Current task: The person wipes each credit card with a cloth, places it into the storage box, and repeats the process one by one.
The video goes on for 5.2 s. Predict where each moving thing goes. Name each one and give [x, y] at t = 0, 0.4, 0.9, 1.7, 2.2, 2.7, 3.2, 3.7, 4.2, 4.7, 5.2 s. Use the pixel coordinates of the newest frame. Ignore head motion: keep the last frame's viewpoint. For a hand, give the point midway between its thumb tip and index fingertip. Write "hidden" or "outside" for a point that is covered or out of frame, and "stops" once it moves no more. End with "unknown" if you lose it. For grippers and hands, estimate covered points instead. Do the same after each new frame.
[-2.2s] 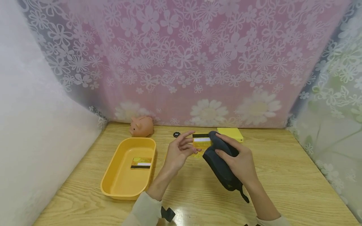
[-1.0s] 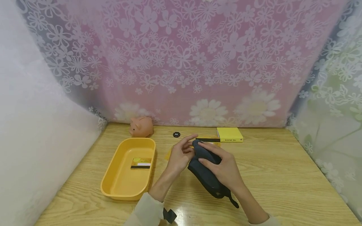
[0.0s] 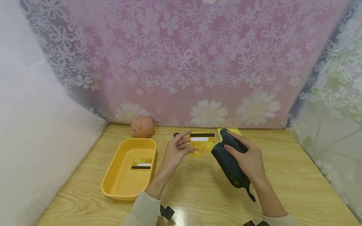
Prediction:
dark navy folded cloth pouch: [231, 161] [239, 159] [251, 167] [260, 175] [261, 177] [260, 178] [257, 178] [255, 179] [255, 178] [254, 177] [250, 175]
yellow credit card with black stripe: [203, 141] [198, 137] [182, 137] [144, 144] [137, 155] [142, 162] [142, 163] [142, 164] [139, 165] stops
left hand: [197, 138] [192, 135] [176, 135] [139, 142] [133, 152] [138, 160] [138, 158] [140, 157] [143, 151] [168, 145] [183, 148]
right hand: [229, 138] [238, 135] [250, 143] [258, 151] [257, 153] [256, 154] [252, 154] [251, 155] [252, 155] [251, 154] [248, 152]

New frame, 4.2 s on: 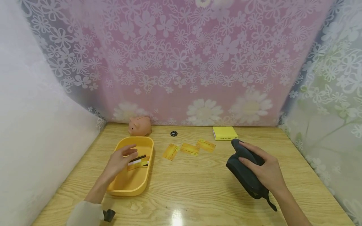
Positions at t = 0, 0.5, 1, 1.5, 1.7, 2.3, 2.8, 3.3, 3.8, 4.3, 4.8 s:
dark navy folded cloth pouch: [247, 171] [246, 171] [243, 168] [242, 170] [242, 170] [242, 169] [243, 170] [243, 170] [242, 171] stops
left hand: [141, 148] [165, 142] [179, 145] [178, 150] [176, 150] [175, 150] [175, 154] [173, 153] [172, 152] [173, 153] [174, 147]
right hand: [244, 150] [243, 149] [240, 147] [238, 149] [238, 148] [239, 149] [240, 149] [239, 150] [238, 150] [239, 150] [236, 150]

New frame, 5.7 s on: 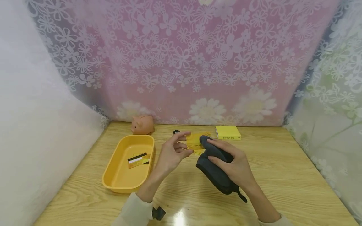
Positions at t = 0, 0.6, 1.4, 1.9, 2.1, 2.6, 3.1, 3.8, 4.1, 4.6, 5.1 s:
dark navy folded cloth pouch: [217, 168] [204, 168] [217, 163] [220, 161] [212, 163] [206, 167] [212, 165] [221, 158] [208, 164] [204, 167] [215, 160]
yellow credit card with black stripe: [198, 140] [204, 138] [197, 140] [197, 140] [199, 139] [205, 138] [200, 139] [197, 138] [201, 138] [204, 139] [196, 139]
right hand: [213, 149] [199, 148] [214, 143] [218, 141] [209, 144] [200, 147] [208, 144] [219, 137] [205, 144] [200, 149] [213, 141]

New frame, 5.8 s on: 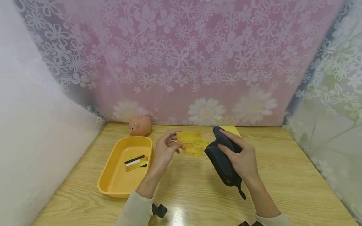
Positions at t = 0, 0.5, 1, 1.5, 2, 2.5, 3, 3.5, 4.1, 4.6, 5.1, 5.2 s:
dark navy folded cloth pouch: [224, 159] [224, 159] [221, 160] [210, 166] [205, 170] [212, 167] [221, 162] [215, 163] [203, 171] [211, 166] [223, 160] [221, 160]
yellow credit card with black stripe: [189, 139] [188, 144] [192, 136] [196, 138] [205, 140] [202, 142] [199, 141] [196, 140] [203, 142] [199, 142] [196, 140] [195, 140]
left hand: [186, 136] [184, 141] [185, 137] [191, 136] [198, 141] [198, 142] [194, 140] [191, 140] [196, 141] [194, 141] [191, 139] [191, 139]
right hand: [224, 137] [224, 137] [220, 139] [209, 145] [202, 150] [207, 147] [219, 140] [213, 143] [198, 152] [208, 147] [222, 139] [219, 140]

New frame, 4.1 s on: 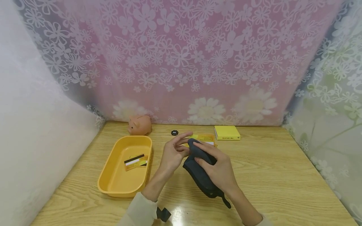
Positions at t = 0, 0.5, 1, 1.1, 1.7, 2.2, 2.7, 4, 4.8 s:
dark navy folded cloth pouch: [203, 171] [211, 166] [223, 159] [221, 160] [201, 172] [206, 168] [219, 161] [239, 163] [248, 167]
yellow credit card with black stripe: [203, 141] [199, 141] [196, 140] [195, 140] [203, 142] [201, 142] [196, 139] [158, 136] [135, 145]
left hand: [195, 141] [194, 140] [190, 139] [190, 139] [196, 142] [196, 141] [191, 139] [154, 137] [131, 146]
right hand: [198, 151] [208, 146] [222, 138] [219, 139] [196, 153] [202, 150] [218, 140] [239, 141] [247, 144]

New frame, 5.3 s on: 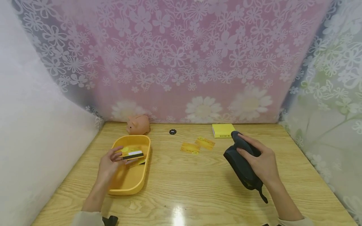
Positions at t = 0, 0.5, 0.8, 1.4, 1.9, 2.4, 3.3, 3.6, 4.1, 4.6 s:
dark navy folded cloth pouch: [243, 163] [243, 164] [241, 164] [240, 163] [240, 164] [239, 162] [232, 154] [230, 152] [226, 150] [222, 150]
yellow credit card with black stripe: [132, 153] [135, 158] stops
left hand: [129, 153] [132, 157] [134, 157] [133, 152] [133, 150] [140, 144] [190, 143] [189, 143] [189, 147] [188, 148]
right hand: [242, 142] [241, 142] [239, 142] [239, 142] [238, 142] [237, 141] [231, 133] [229, 132] [227, 129] [224, 129]

